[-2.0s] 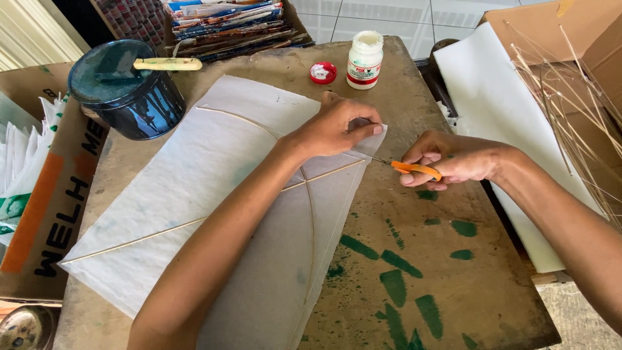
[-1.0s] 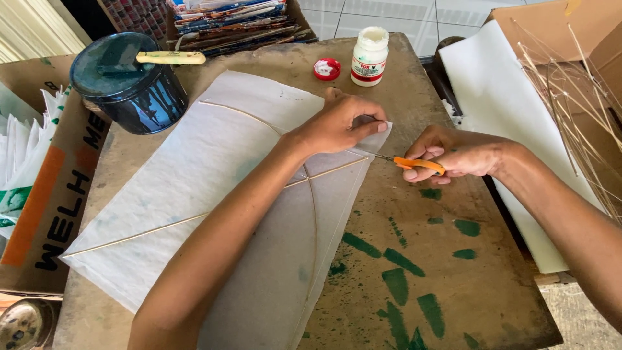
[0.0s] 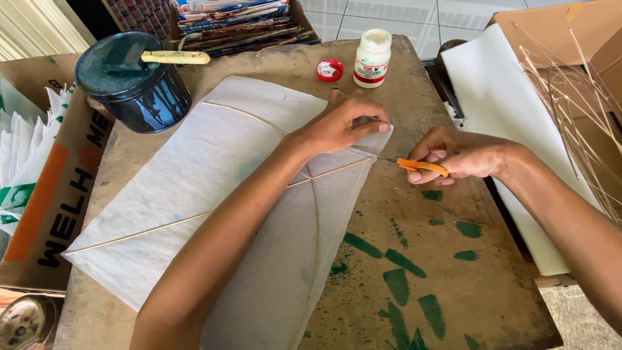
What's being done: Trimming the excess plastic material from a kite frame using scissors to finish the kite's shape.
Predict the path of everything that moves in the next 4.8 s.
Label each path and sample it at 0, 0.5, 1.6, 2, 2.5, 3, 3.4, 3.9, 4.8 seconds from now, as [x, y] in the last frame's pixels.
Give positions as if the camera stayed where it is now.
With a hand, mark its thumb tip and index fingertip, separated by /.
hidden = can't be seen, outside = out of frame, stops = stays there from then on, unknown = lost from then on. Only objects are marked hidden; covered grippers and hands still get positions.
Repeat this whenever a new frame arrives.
orange-handled scissors: [402, 162] [401, 163] [398, 163] [395, 163] [383, 157] [380, 155] [380, 156] [376, 155] [372, 151]
left hand: [385, 127]/[385, 133] [389, 127]/[383, 134] [388, 128]/[384, 136] [387, 128]/[385, 135] [383, 126]/[384, 136] [383, 124]/[383, 134] [372, 115]/[368, 119] [352, 111]/[343, 117] [353, 110]/[345, 116]
right hand: [411, 183]/[400, 183] [408, 186]/[432, 189] [405, 186]/[423, 191] [402, 187]/[415, 192] [387, 175]/[381, 177] [385, 173]/[378, 174] [384, 172]/[378, 173] [381, 175]/[392, 184] [375, 170]/[396, 175]

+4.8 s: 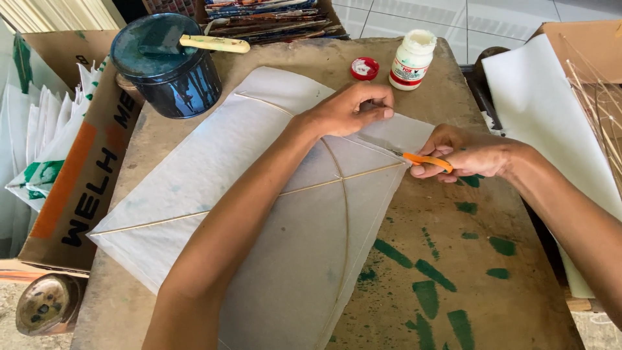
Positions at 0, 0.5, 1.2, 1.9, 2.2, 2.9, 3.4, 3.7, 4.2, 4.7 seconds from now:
orange-handled scissors: [409, 157] [409, 157] [406, 156] [402, 155] [401, 155] [394, 153] [393, 152] [388, 151] [384, 149] [378, 146]
right hand: [410, 176]/[432, 183] [414, 178]/[427, 188] [409, 178]/[423, 187] [405, 178]/[428, 173] [406, 179]/[429, 180] [399, 175]/[405, 163] [398, 174]/[401, 157] [393, 173]/[404, 165] [388, 171]/[408, 172] [382, 167]/[405, 168]

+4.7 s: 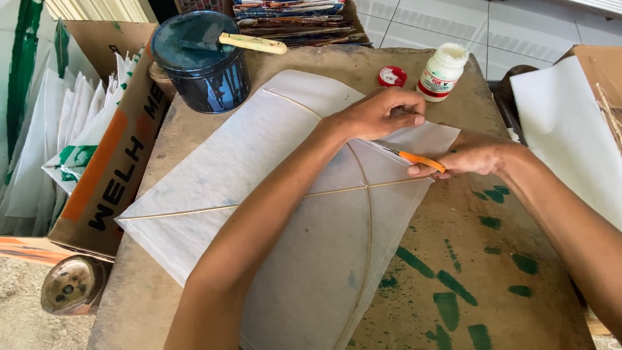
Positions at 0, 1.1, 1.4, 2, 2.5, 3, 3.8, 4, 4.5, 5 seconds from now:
orange-handled scissors: [404, 155] [399, 151] [398, 150] [394, 149] [389, 147] [386, 145] [399, 158] stops
white plastic kite with bamboo frame: [299, 198] [301, 199] [301, 198] [301, 198] [301, 198] [302, 198] [304, 209] [305, 209] [305, 207] [318, 229]
left hand: [426, 120]/[411, 126] [397, 105]/[381, 111] [397, 103]/[381, 110] [399, 103]/[381, 110] [397, 102]/[382, 110] [396, 102]/[385, 109] [357, 76]/[344, 99] [336, 103]/[329, 104] [331, 135]/[331, 136] [339, 142]/[336, 148]
right hand: [408, 176]/[430, 178] [403, 171]/[423, 171] [403, 171]/[402, 173] [394, 167]/[416, 173] [390, 168]/[398, 158] [389, 166]/[397, 157] [405, 182]/[415, 178] [407, 187]/[416, 182] [400, 179]/[408, 173] [398, 182]/[425, 182]

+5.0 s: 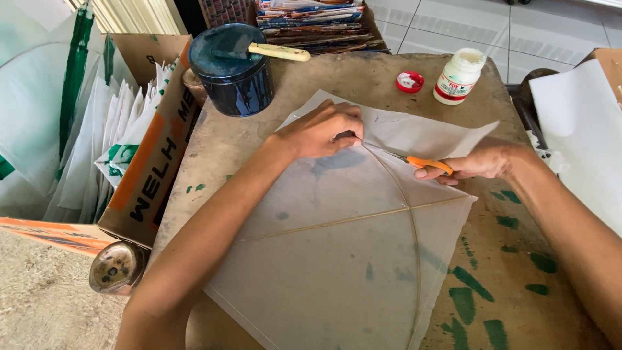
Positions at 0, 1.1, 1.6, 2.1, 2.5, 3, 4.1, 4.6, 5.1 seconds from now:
orange-handled scissors: [411, 159] [409, 161] [405, 158] [404, 157] [404, 157] [407, 158] [399, 155] stops
left hand: [356, 141]/[354, 147] [385, 106]/[379, 112] stops
right hand: [412, 179]/[439, 180] [429, 177]/[412, 175] [408, 178]/[440, 181] [406, 177]/[439, 179] [406, 179]/[437, 177] [438, 168]/[416, 180] [401, 178]/[419, 179] [396, 175]/[427, 172] [396, 171]/[410, 166]

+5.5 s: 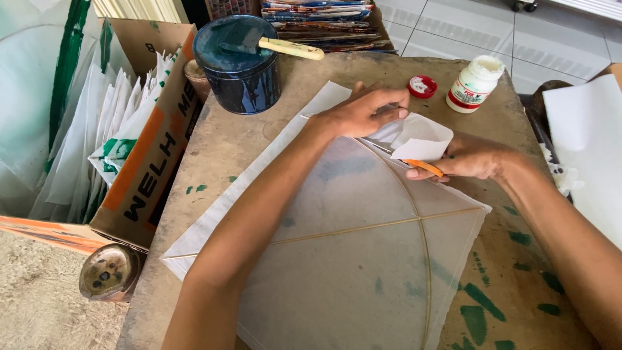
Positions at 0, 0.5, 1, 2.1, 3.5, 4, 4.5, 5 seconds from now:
orange-handled scissors: [407, 160] [405, 159] [406, 158] [429, 160] [393, 146] [390, 147] stops
left hand: [404, 111]/[394, 119] [404, 110]/[394, 120] [405, 110]/[394, 118] [379, 106]/[372, 114] [375, 95]/[369, 105] stops
right hand: [406, 178]/[415, 173] [406, 175]/[414, 172] [406, 175]/[414, 165] [434, 180]/[445, 187] [392, 163]/[420, 161] [390, 165]/[409, 172] [390, 166]/[399, 174] [384, 163]/[400, 173]

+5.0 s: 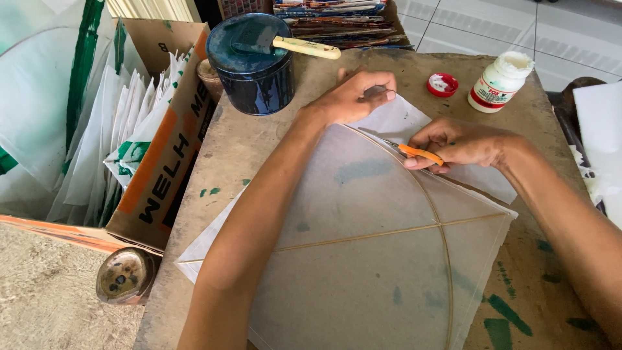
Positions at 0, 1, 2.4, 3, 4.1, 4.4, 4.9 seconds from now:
orange-handled scissors: [404, 149] [403, 147] [388, 139] [385, 137] [381, 136] stops
left hand: [392, 93]/[387, 104] [392, 93]/[388, 103] [393, 96]/[387, 103] [394, 97]/[394, 98] [351, 88]/[357, 80] [354, 78]/[359, 75] [358, 76]/[362, 72]
right hand: [403, 167]/[420, 177] [402, 167]/[417, 176] [387, 160]/[398, 163] [385, 157]/[397, 160] [380, 154]/[397, 156] [378, 151]/[402, 149] [378, 150]/[399, 148]

